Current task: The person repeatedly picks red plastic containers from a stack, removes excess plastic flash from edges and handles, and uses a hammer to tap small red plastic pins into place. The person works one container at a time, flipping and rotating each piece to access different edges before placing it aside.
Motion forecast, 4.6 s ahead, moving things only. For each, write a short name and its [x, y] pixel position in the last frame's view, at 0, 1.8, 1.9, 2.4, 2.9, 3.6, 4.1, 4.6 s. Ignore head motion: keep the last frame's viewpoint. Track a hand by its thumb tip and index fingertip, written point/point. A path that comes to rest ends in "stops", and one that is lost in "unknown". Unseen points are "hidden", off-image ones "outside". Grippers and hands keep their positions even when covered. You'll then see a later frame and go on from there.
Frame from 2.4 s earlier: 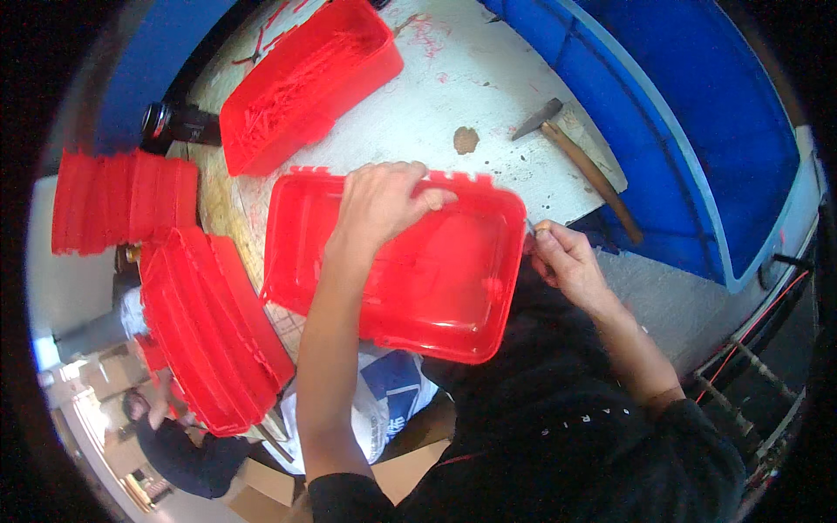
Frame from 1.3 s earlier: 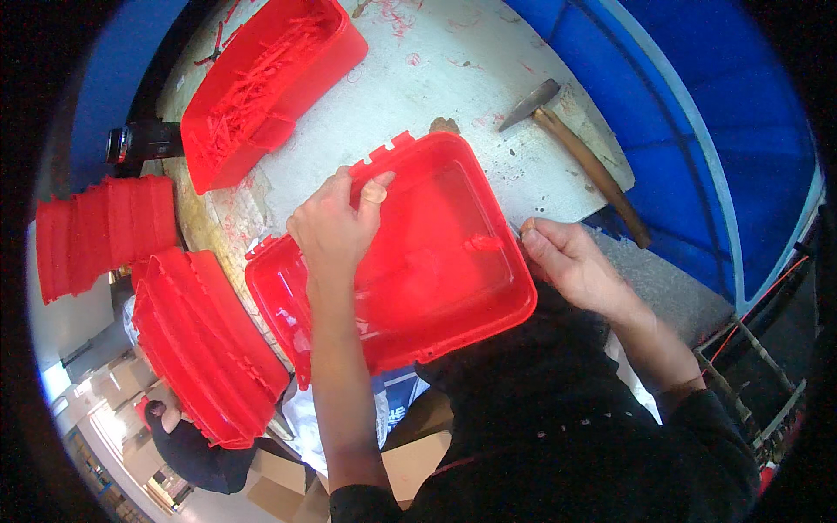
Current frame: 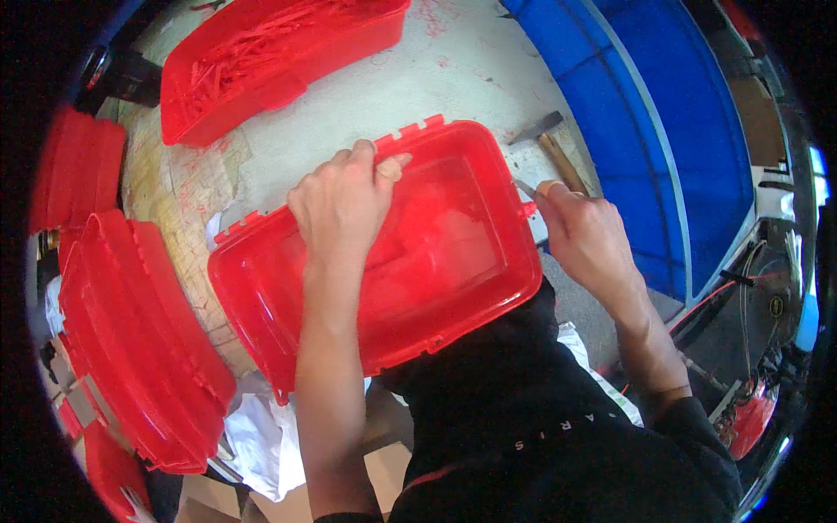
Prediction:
red plastic toolbox lid: [379, 255] [333, 196] [307, 190] [320, 253] [320, 253] [320, 253] [341, 259] [365, 274]
yellow-handled trimming knife: [534, 195] [637, 208] [708, 169] [551, 125] [494, 169] stops
red plastic carry handle: hidden hidden hidden hidden hidden [328, 500] [496, 169] [356, 263]
left hand: [405, 159]/[359, 165] [180, 288]/[150, 120] [178, 252]/[159, 145] [434, 373]/[432, 365] [299, 380]/[300, 383] [326, 501]/[317, 492] [230, 297]/[212, 274] [258, 228]/[252, 213]
right hand: [542, 202]/[546, 203] [569, 190]/[597, 77] [623, 119]/[642, 20] [563, 123]/[556, 108] [563, 175]/[560, 144] [350, 483]/[313, 480] [507, 196]/[500, 173] [372, 278]/[383, 268]

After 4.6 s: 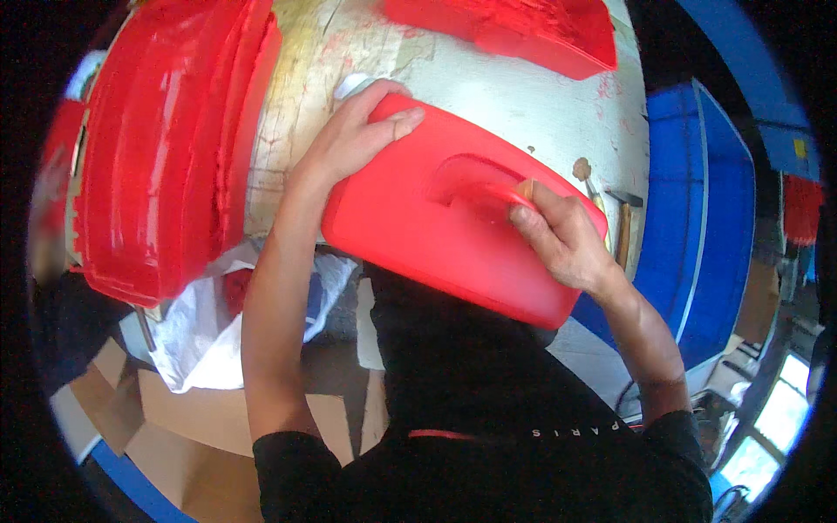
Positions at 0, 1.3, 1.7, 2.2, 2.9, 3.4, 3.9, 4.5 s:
red plastic toolbox lid: [458, 216] [421, 219] [419, 222] [442, 248] [409, 196] [439, 227] [436, 226] [427, 222]
yellow-handled trimming knife: [598, 204] [598, 204] [598, 204] [598, 204] [572, 196] [573, 254] [536, 240] [528, 225]
red plastic carry handle: [500, 196] [463, 205] [449, 208] [462, 229] [373, 276] [494, 227] [505, 250] [505, 255]
left hand: [416, 112]/[408, 99] [426, 126]/[411, 107] [425, 127]/[414, 111] [433, 131]/[415, 131] [216, 243]/[224, 204] [450, 338]/[425, 263] [449, 336]/[432, 273] [452, 346]/[425, 284]
right hand: [514, 214]/[511, 215] [468, 191]/[466, 181] [444, 222]/[441, 201] [523, 191]/[530, 161] [583, 212]/[587, 203] [581, 261]/[565, 255] [548, 241]/[532, 250] [531, 229]/[532, 240]

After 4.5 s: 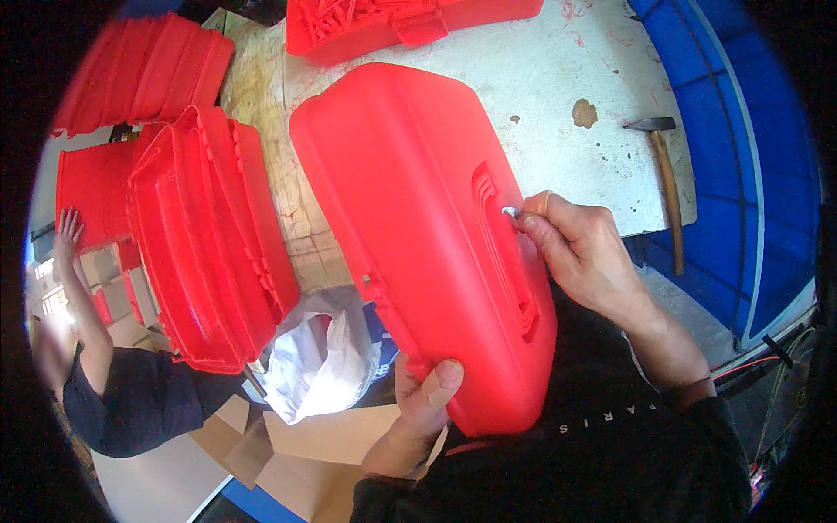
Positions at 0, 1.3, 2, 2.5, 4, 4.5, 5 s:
red plastic toolbox lid: [432, 242] [441, 243] [488, 184] [502, 170] [159, 211] [171, 256] [194, 238]
red plastic toolbox lid: [717, 133] [717, 133] [717, 133] [717, 133] [717, 133] [717, 133] [675, 139]
yellow-handled trimming knife: [519, 216] [560, 304] [665, 158] [617, 36] [600, 136] stops
left hand: [452, 366]/[440, 303] [467, 368]/[468, 330] [480, 324]/[481, 310] [430, 326]/[416, 298] [136, 342]/[120, 319] [189, 370]/[185, 355] [247, 230]/[216, 221]
right hand: [521, 220]/[533, 227] [564, 297]/[569, 295] [676, 165]/[672, 152] [605, 42]/[597, 30] [722, 192]/[727, 138] [715, 154]/[718, 139] [668, 160]/[672, 157]

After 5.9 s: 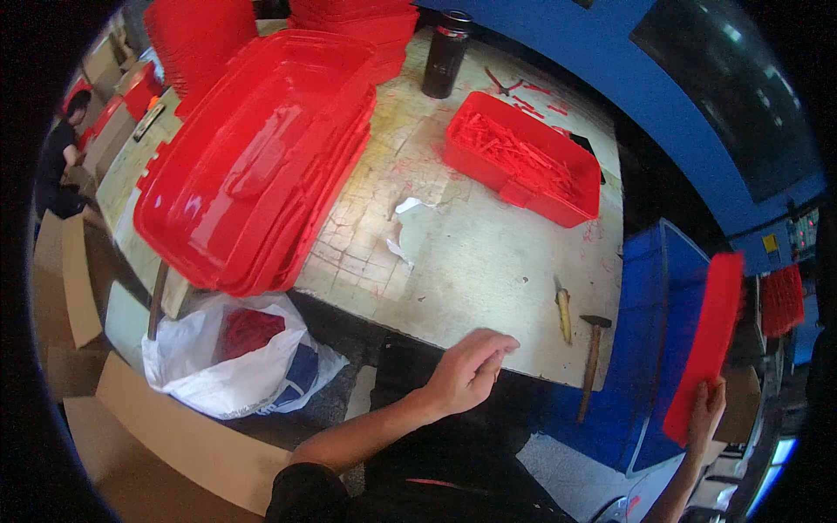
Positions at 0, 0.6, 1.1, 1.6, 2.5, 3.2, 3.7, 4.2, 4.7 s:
red plastic toolbox lid: [704, 346] [462, 288] [474, 291] [474, 291] [469, 290] [416, 378] [407, 348] [569, 308] [585, 328]
red plastic pins: hidden hidden [516, 136] [538, 302] [573, 321] [513, 342] [568, 346] [504, 393] [498, 393]
left hand: [502, 354]/[513, 339] [362, 291]/[353, 255] [344, 306]/[331, 281] [517, 293]/[520, 272] [405, 253]/[400, 233] [330, 404]/[312, 396] [293, 329]/[293, 288] [489, 271]/[502, 251] [488, 295]/[486, 268]
right hand: [698, 381]/[700, 373] [499, 350]/[496, 324] [518, 139]/[516, 134] [542, 311]/[534, 302] [579, 337]/[582, 323] [530, 356]/[535, 348] [576, 355]/[573, 346] [507, 376]/[495, 385] [502, 380]/[490, 388]

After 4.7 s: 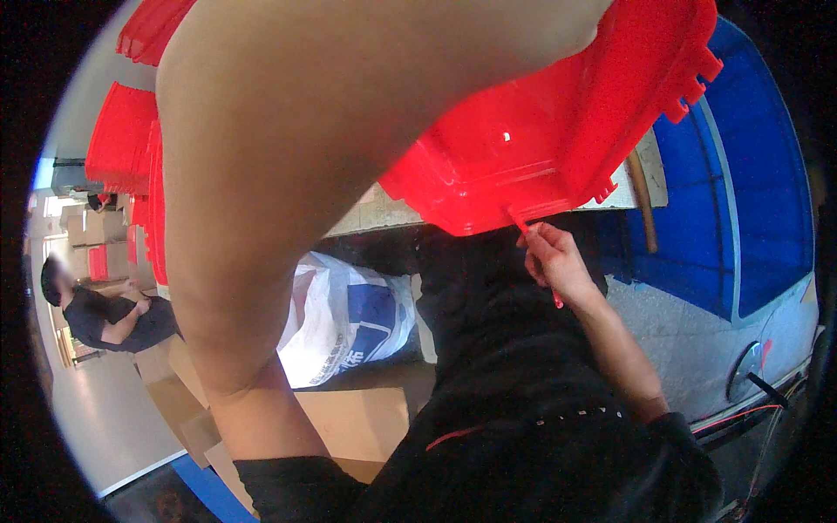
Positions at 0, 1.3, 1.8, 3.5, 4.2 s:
red plastic toolbox lid: [549, 118] [424, 77] [395, 102] [493, 98] [456, 116]
red plastic pins: [534, 248] [502, 286] [502, 298] [516, 289] [491, 297]
wooden-handled hammer: [641, 190] [641, 190] [641, 190] [681, 231] [586, 213]
left hand: [356, 146]/[341, 125] [489, 219]/[514, 234] [485, 225]/[488, 234] [497, 218]/[495, 223] [474, 231]/[476, 237]
right hand: [530, 231]/[522, 246] [612, 198]/[637, 171] [609, 205]/[623, 165] [610, 235]/[626, 206] [559, 230]/[581, 212]

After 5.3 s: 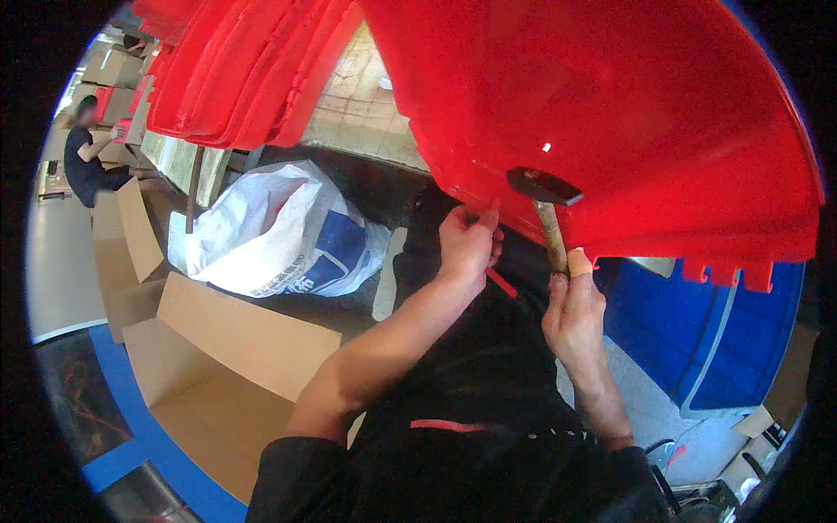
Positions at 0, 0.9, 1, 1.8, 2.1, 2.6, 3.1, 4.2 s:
red plastic toolbox lid: [595, 124] [595, 119] [593, 116] [566, 145] [528, 135] [554, 103] [563, 106] [539, 145]
red plastic pins: [500, 281] [508, 278] [508, 282] [510, 281] [494, 278] [474, 275] [489, 257] [557, 339]
wooden-handled hammer: [552, 229] [533, 222] [530, 226] [538, 232] [683, 361] [652, 211] [655, 229] [655, 229]
left hand: [495, 205]/[489, 213] [496, 210]/[490, 210] [496, 212]/[489, 211] [496, 220]/[490, 215] [486, 207]/[488, 212] [476, 189]/[476, 200] [483, 210]/[503, 208] [557, 37]/[545, 34]
right hand: [549, 271]/[566, 245] [538, 267]/[550, 247] [538, 271]/[550, 252] [559, 291]/[561, 269] [683, 341]/[663, 326] [659, 244]/[670, 233] [493, 216]/[511, 195] [563, 314]/[551, 306]

